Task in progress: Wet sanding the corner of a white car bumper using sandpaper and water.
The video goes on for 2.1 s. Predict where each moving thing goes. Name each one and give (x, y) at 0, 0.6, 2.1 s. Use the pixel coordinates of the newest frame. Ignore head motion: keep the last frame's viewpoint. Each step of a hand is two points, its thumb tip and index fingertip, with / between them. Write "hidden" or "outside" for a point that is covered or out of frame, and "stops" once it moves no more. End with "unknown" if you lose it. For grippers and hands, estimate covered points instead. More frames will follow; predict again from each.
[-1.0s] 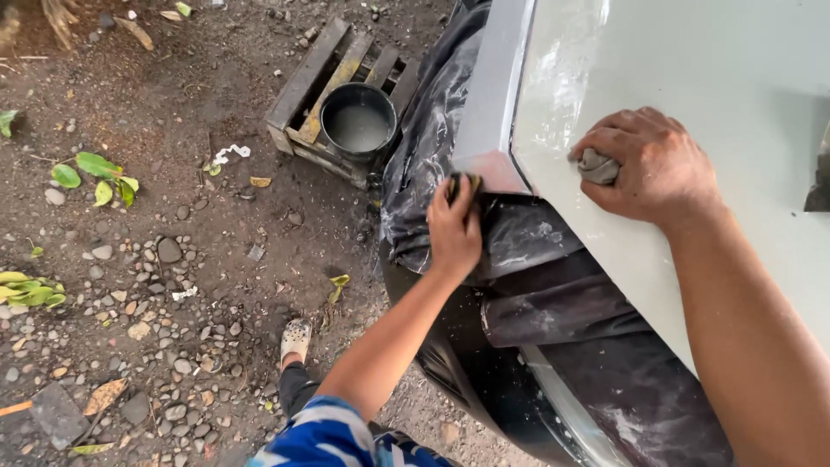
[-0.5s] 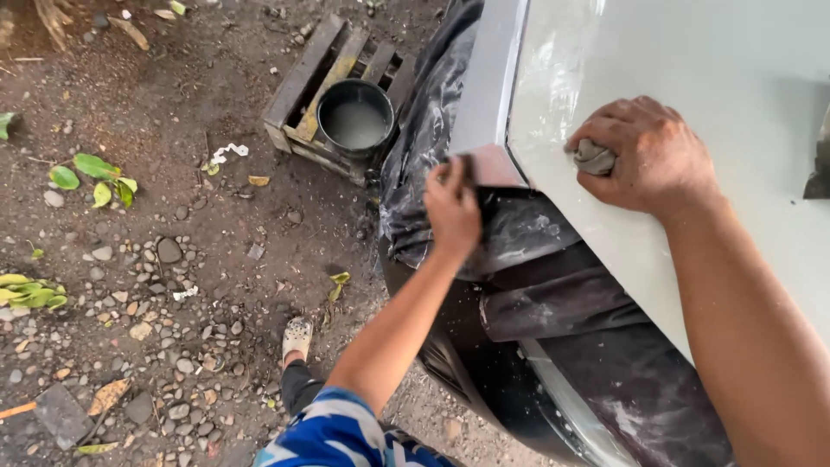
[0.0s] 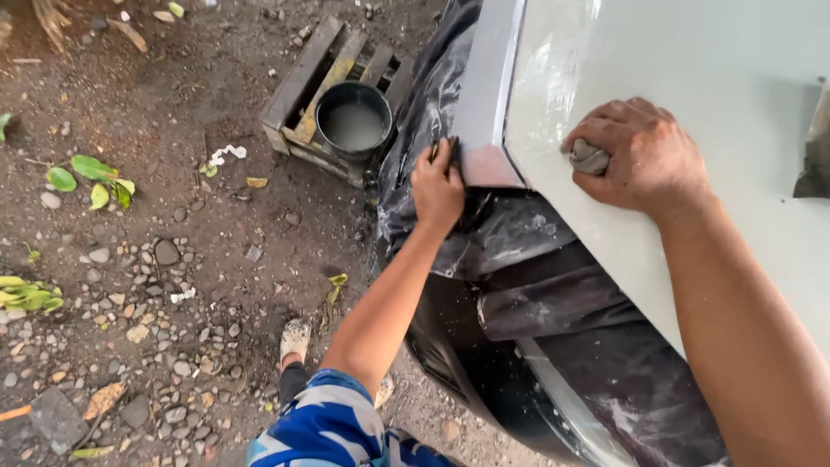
small folded dark sandpaper: (447, 148) (465, 136) (493, 157)
left hand: (457, 171)/(454, 140) (472, 169)/(479, 140) (476, 183)/(505, 149)

